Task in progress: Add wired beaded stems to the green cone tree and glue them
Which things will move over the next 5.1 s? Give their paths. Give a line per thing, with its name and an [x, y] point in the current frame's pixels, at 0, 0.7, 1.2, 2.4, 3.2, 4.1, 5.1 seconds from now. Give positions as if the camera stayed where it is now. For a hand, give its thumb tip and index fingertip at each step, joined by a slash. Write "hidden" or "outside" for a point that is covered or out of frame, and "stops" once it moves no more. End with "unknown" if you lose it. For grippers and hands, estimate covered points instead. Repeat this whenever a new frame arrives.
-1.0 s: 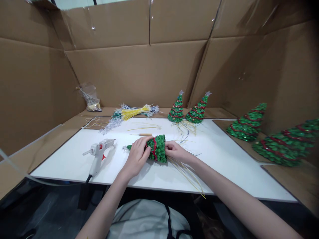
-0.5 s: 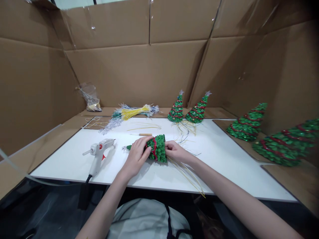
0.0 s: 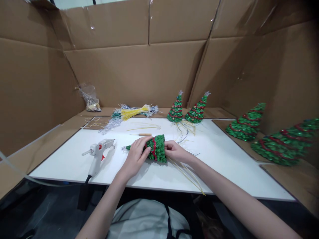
right hand: [158, 153]/[159, 155] [158, 153]/[157, 155] [161, 148]/[162, 154] [163, 146]/[168, 153] stops

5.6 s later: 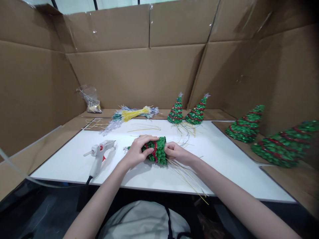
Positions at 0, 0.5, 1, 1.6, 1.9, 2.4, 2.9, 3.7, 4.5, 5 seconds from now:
left hand: [156, 149]/[161, 140] [155, 148]/[160, 140] [154, 148]/[160, 140] [155, 148]/[160, 140] [154, 150]/[160, 140] [153, 150]/[159, 140] [152, 150]/[158, 141] [144, 150]/[153, 147] [144, 158]/[155, 155] [144, 160]/[156, 155]

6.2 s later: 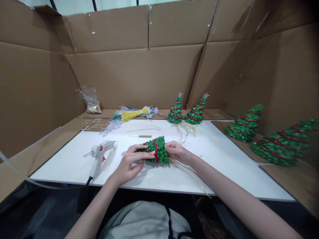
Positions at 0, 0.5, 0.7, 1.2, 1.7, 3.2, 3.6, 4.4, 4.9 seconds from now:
yellow wired beaded stem: [144, 129] [144, 129] [144, 129] [144, 129] [144, 129] [144, 129] [144, 129] [145, 129] [150, 117]
left hand: [144, 162]/[155, 157] [145, 161]/[155, 156] [145, 161]/[156, 156] [141, 158]/[151, 155] [143, 160]/[153, 154] [144, 133]/[150, 130] [147, 130]/[145, 127] [142, 128]/[140, 125] [145, 115]/[144, 116]

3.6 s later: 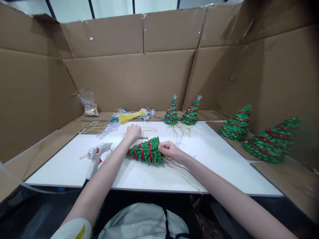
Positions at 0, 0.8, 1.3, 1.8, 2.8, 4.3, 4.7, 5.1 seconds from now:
yellow wired beaded stem: [145, 130] [141, 131] [145, 119] [141, 115] [142, 114] [144, 117] stops
left hand: [143, 132]/[142, 129] [138, 130]/[137, 127] [141, 117]/[141, 118] [140, 117]/[141, 117] [142, 116]/[144, 119] [147, 118]/[150, 119] [145, 117]/[149, 119] [144, 118]/[150, 119]

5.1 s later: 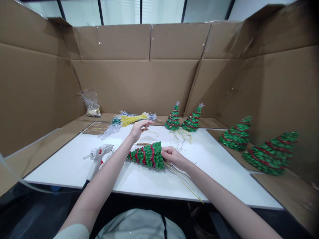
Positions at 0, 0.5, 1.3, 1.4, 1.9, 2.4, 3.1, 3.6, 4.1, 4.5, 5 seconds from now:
yellow wired beaded stem: [151, 122] [151, 123] [151, 125] [150, 127] [148, 130] [140, 125] [142, 142] [146, 148] [152, 153] [147, 147] [147, 140]
left hand: [148, 122]/[153, 123] [150, 125]/[153, 124] [152, 126]/[152, 124] [152, 127]/[150, 124] [151, 125]/[147, 124] [145, 114]/[141, 113] [141, 135]/[138, 120] [136, 143]/[144, 137] [136, 143]/[139, 149] [133, 145]/[136, 146] [133, 147]/[135, 149]
right hand: [161, 152]/[165, 159] [160, 152]/[164, 160] [161, 152]/[165, 159] [161, 152]/[164, 159] [161, 152]/[165, 159] [161, 153]/[166, 158] [160, 152]/[164, 158] [159, 152]/[159, 157] [159, 160]/[168, 159] [160, 163]/[170, 159] [162, 170]/[172, 162]

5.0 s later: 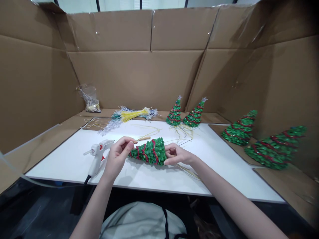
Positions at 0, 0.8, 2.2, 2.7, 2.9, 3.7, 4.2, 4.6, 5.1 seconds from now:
yellow wired beaded stem: [149, 135] [149, 145] [140, 166] [139, 162] [140, 162] [142, 163] [144, 159] [144, 158] [144, 157]
left hand: [134, 142]/[136, 144] [135, 147]/[138, 149] [148, 166]/[148, 168] [148, 160]/[147, 166] [148, 159]/[147, 166] [149, 158]/[151, 159] [151, 157]/[153, 156] [148, 157]/[150, 156] [149, 154]/[151, 157]
right hand: [165, 165]/[174, 157] [164, 159]/[160, 157] [166, 171]/[172, 161] [162, 169]/[170, 160] [161, 169]/[167, 161] [160, 167]/[161, 160] [160, 165]/[159, 155] [160, 165]/[158, 155] [160, 165]/[159, 158]

